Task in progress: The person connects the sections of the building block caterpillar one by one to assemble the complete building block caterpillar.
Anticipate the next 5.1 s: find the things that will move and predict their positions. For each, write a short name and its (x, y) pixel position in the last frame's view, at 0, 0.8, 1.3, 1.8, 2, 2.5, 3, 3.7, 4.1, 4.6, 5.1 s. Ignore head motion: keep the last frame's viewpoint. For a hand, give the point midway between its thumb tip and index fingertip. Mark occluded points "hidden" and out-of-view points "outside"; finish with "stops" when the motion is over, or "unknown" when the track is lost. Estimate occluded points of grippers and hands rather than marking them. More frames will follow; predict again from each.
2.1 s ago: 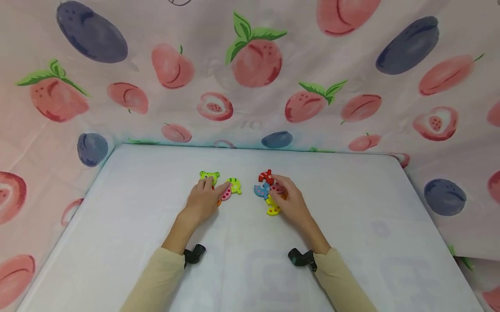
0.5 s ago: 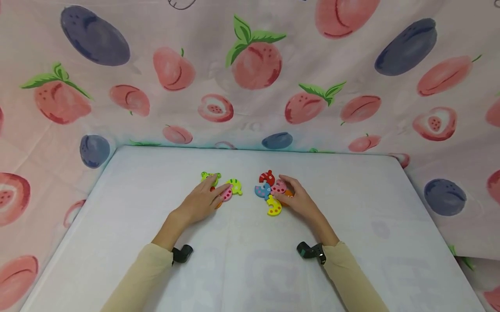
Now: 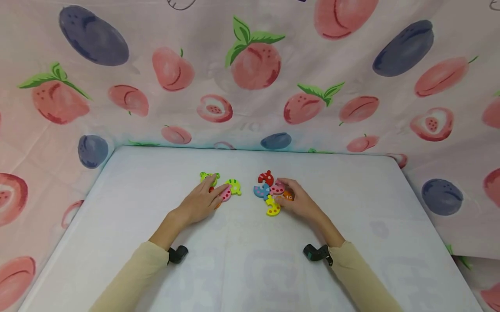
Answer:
blue caterpillar block: (261, 191) (261, 191) (261, 191) (258, 195) (256, 198) (255, 200) (250, 200) (242, 195) stops
right hand: (277, 189) (275, 192) (262, 198) (258, 203) (256, 204) (255, 204) (247, 198) (240, 193) stops

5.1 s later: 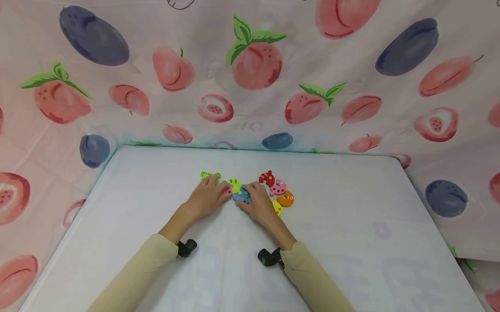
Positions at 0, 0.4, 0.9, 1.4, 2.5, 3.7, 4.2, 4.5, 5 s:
yellow caterpillar block: (277, 208) (277, 208) (273, 210) (272, 212) (268, 218) (254, 210) (249, 205) stops
left hand: (231, 190) (235, 192) (241, 193) (242, 194) stops
right hand: (240, 194) (244, 194) (268, 210) (271, 214) (266, 217) (252, 210) (248, 204) stops

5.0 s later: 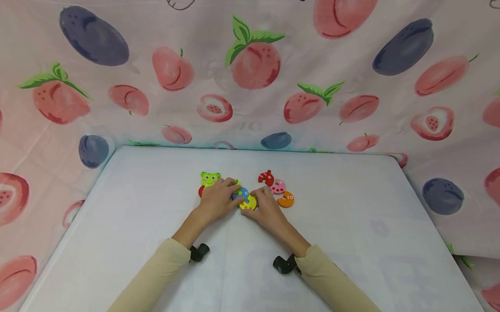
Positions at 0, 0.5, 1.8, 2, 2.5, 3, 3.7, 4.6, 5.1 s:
right hand: (247, 203) (256, 204) (288, 198) (286, 196) (279, 190) (272, 183) (272, 184) (269, 182) (264, 180)

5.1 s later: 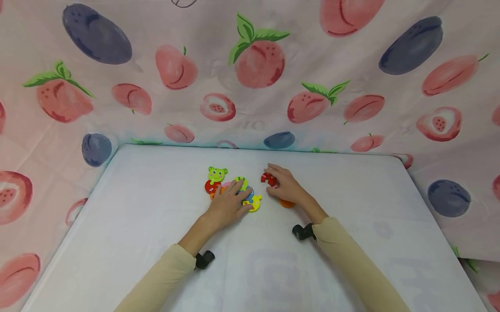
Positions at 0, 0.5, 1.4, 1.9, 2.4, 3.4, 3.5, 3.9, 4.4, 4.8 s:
red caterpillar block: (269, 179) (272, 181) (265, 194) stops
pink caterpillar block: (285, 189) (285, 189) (285, 189) (285, 189) (285, 189) (285, 189) (285, 189) (285, 189) (285, 189) (293, 195)
right hand: (266, 180) (270, 182) (263, 196) (260, 198) (259, 198) (259, 200) (259, 199) (259, 201) (271, 209) (288, 195)

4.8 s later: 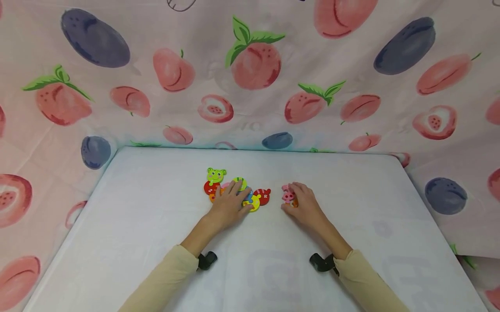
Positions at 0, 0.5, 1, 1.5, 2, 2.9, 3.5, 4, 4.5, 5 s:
pink caterpillar block: (288, 193) (289, 193) (289, 193) (289, 192) (284, 188) (272, 188) stops
right hand: (286, 195) (287, 193) (288, 192) (288, 192) (282, 189) (271, 189) (270, 190) (271, 190) (271, 192) (295, 205)

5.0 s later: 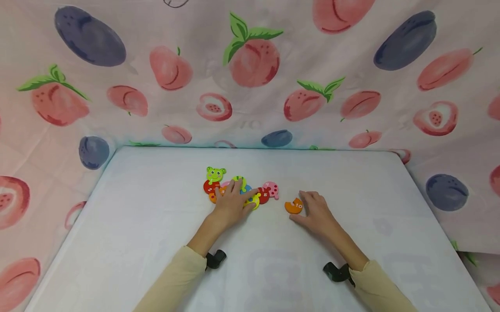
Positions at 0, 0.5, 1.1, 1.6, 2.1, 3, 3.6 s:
red caterpillar block: (263, 196) (263, 196) (263, 196) (263, 196) (263, 194) (270, 189) (270, 188)
pink caterpillar block: (271, 189) (271, 189) (271, 189) (271, 189) (272, 187) (279, 182) (279, 182)
orange caterpillar tail block: (294, 206) (293, 207) (281, 198) (279, 198) (279, 197) (287, 191) (286, 192)
right hand: (295, 204) (294, 207) (280, 195) (279, 196) (279, 198) (288, 193) (287, 193)

